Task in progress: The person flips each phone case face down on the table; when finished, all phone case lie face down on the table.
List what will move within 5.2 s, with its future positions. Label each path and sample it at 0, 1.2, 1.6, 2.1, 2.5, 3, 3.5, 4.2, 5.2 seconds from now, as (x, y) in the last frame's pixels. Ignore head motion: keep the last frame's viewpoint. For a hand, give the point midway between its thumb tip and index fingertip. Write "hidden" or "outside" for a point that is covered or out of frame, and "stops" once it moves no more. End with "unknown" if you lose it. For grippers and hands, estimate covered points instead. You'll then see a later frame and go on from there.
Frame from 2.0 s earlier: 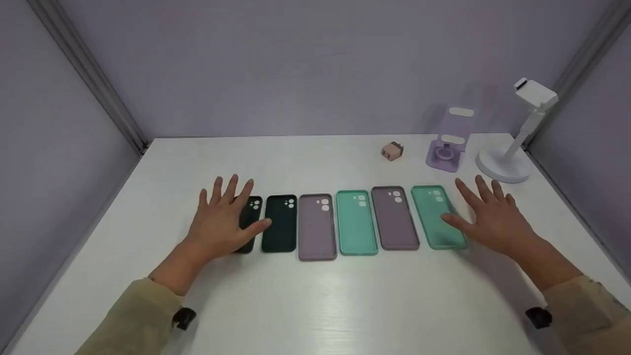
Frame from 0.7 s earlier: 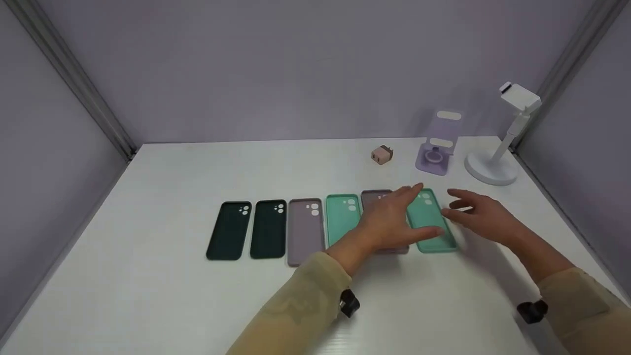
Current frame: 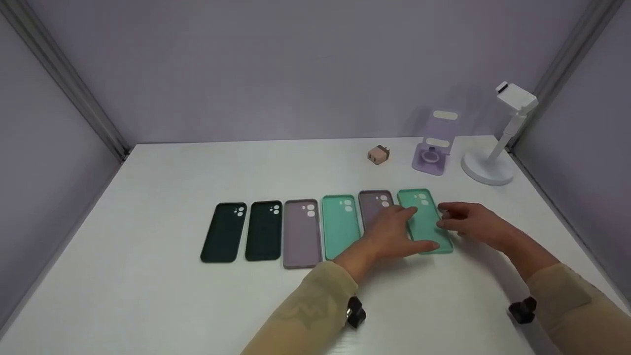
left hand: (425, 222) (419, 229) (418, 229) (429, 221) (438, 216) (437, 217) (438, 215) (431, 211) (425, 204)
right hand: (436, 212) (436, 214) (438, 209) (442, 207) (449, 206) (444, 202) (434, 200) (431, 205) (438, 203)

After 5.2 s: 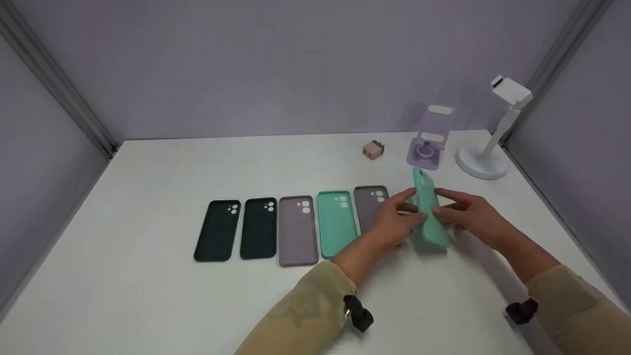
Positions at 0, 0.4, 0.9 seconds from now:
left hand: (421, 200) (414, 207) (411, 210)

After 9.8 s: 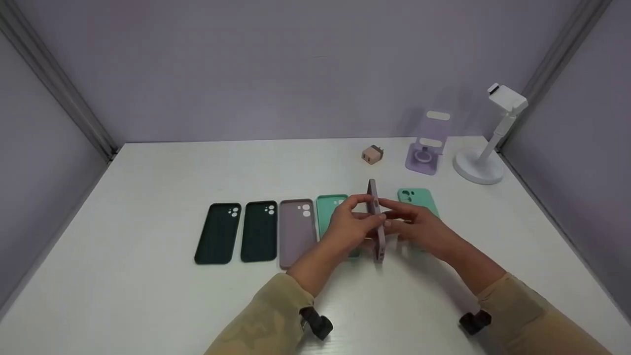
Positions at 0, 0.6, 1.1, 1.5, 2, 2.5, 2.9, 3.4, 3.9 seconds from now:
left hand: (380, 206) (374, 205) (371, 202) (368, 198) (369, 209) (370, 215) stops
right hand: (380, 209) (376, 216) (376, 215) (382, 211) (391, 211) (392, 213) stops

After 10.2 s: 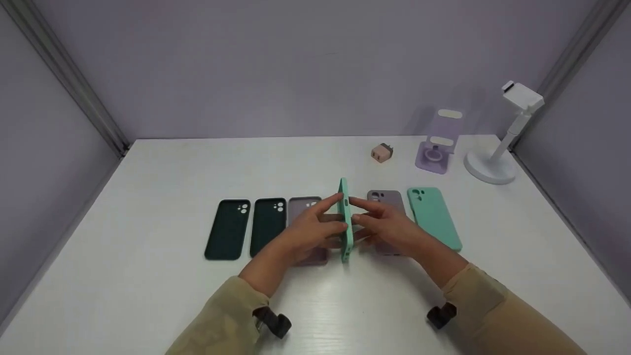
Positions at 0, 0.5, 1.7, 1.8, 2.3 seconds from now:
left hand: (348, 207) (345, 205) (334, 205) (334, 206) (334, 214)

